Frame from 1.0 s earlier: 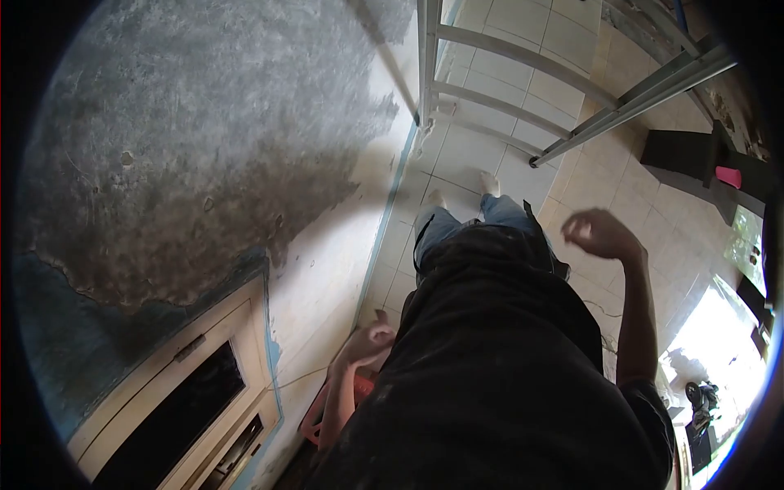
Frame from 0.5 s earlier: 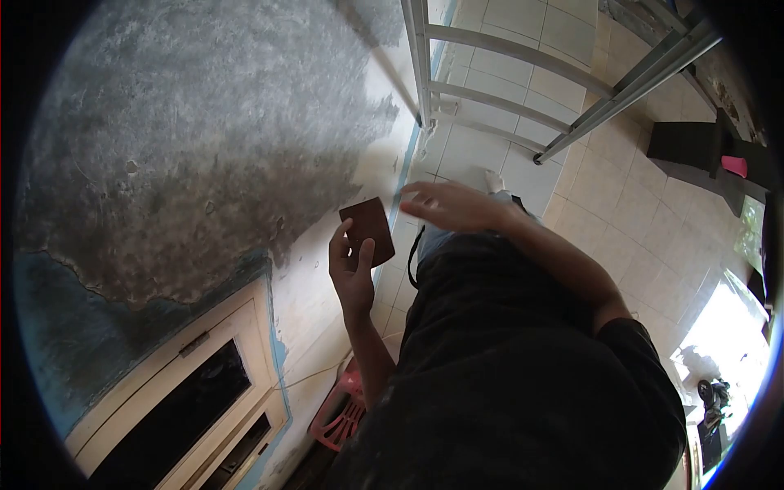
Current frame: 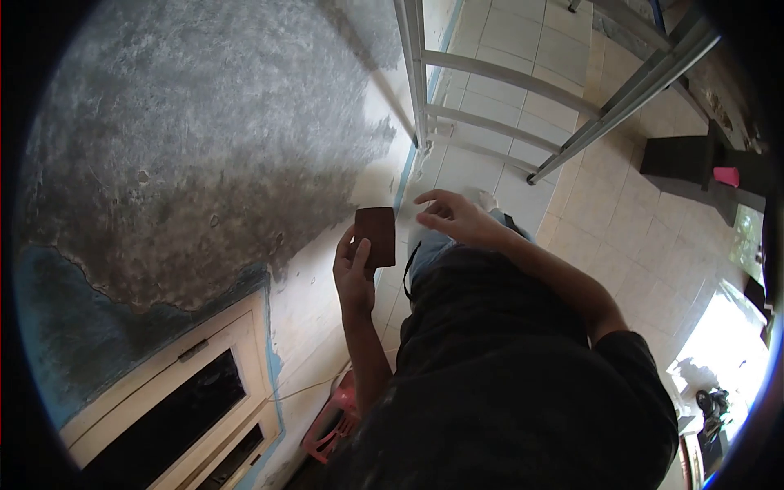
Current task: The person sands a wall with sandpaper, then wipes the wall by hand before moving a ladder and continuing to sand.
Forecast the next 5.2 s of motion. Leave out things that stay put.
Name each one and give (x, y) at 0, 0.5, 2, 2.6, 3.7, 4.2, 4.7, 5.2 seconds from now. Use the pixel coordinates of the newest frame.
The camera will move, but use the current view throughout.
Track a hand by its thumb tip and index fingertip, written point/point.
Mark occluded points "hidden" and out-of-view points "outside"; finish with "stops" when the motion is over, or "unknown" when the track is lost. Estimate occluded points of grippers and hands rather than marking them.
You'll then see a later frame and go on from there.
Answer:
brown sandpaper: (376, 236) (389, 198) (434, 161) (578, 105) hidden hidden hidden hidden
left hand: (365, 240)/(357, 224) (378, 203)/(377, 191) (321, 181)/(325, 177) (321, 160)/(326, 154) outside outside outside unknown
right hand: (419, 217)/(420, 204) (454, 174)/(451, 173) (435, 142)/(434, 148) (603, 124)/(586, 93) unknown

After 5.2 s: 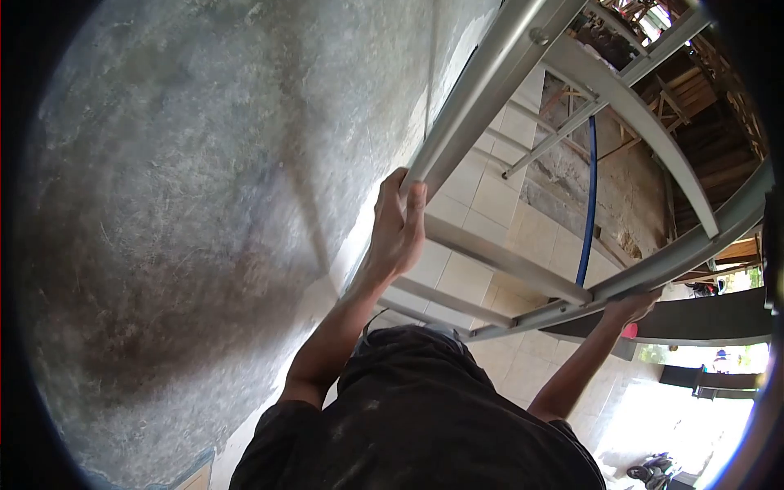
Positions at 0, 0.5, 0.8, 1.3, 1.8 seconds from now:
brown sandpaper: (649, 298) (653, 267) (650, 262) (557, 330) (498, 419)
aluminium stepladder: (588, 153) (515, 228) (512, 225) (504, 258) (504, 258)
left hand: (419, 184)/(408, 171) (438, 147)/(421, 144) (434, 138)/(416, 138) (370, 256)/(357, 246) (280, 366)/(276, 361)
right hand: (662, 284)/(658, 271) (661, 247)/(656, 240) (657, 246)/(651, 235) (568, 330)/(558, 318) (497, 412)/(493, 415)

